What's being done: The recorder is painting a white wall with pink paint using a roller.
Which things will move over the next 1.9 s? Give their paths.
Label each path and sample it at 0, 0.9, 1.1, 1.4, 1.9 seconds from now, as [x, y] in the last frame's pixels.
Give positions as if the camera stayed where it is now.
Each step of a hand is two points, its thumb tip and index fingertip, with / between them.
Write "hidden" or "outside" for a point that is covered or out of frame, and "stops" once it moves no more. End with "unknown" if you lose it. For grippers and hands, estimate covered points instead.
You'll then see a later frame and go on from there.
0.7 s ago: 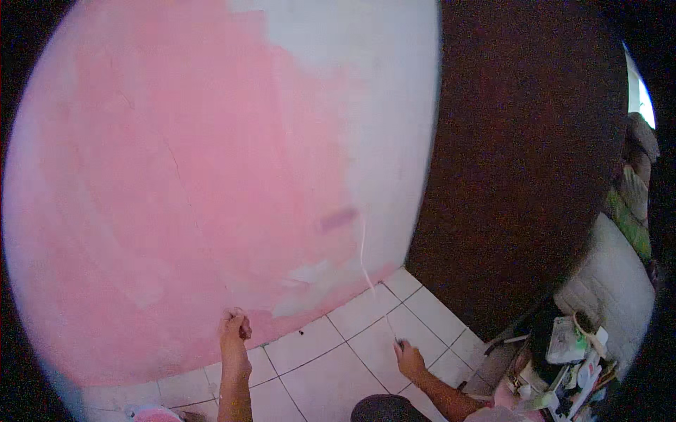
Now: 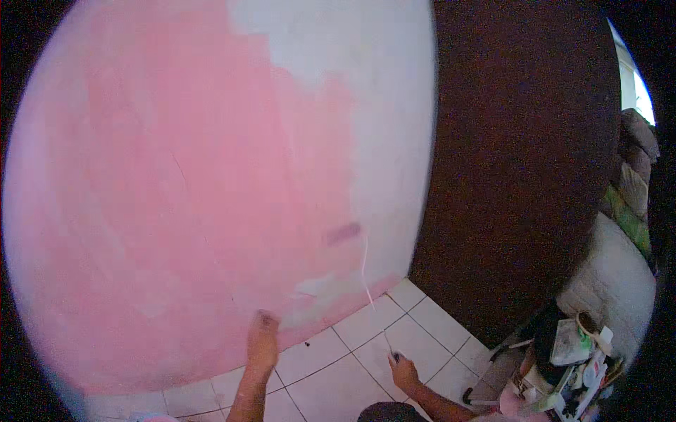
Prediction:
long-handled paint roller: [363, 273] [372, 273] [369, 190] [383, 260] [367, 171]
left hand: [277, 321]/[277, 323] [404, 303]/[397, 294] [400, 233]/[396, 219] [410, 288]/[406, 274] [411, 224]/[411, 206]
right hand: [392, 358]/[396, 353] [434, 362]/[429, 349] [420, 321]/[420, 298] [432, 341]/[428, 327] [445, 305]/[440, 288]

